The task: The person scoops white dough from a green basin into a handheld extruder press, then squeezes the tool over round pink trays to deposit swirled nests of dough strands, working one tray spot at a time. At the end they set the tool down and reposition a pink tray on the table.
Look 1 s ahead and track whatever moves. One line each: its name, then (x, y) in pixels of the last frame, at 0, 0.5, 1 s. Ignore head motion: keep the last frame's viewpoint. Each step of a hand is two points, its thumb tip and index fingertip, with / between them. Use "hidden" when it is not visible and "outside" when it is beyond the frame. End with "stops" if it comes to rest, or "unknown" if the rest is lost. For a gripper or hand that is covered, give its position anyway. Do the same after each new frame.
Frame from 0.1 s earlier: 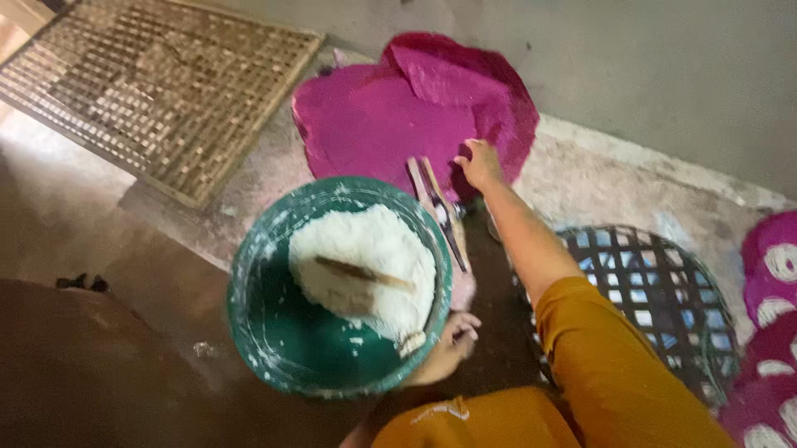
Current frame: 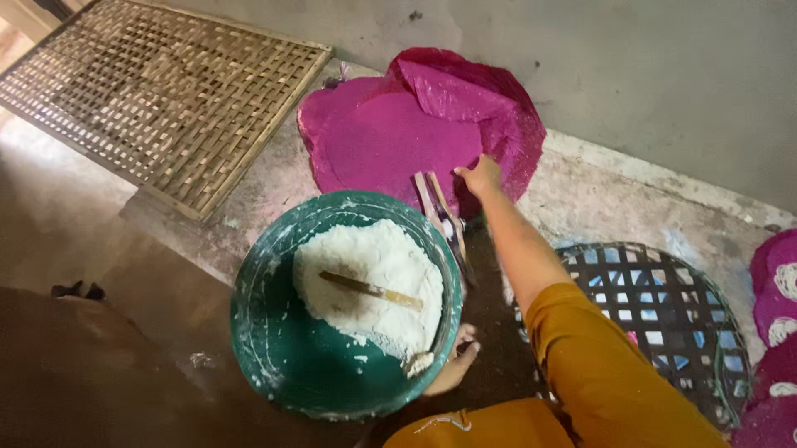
round pink mesh tray liner: (401, 141) (544, 183) (651, 357)
left hand: (489, 350)/(493, 334) (505, 347)/(509, 331) (524, 326)/(518, 313)
right hand: (448, 157)/(471, 142) (620, 154)/(647, 136) (758, 411)/outside

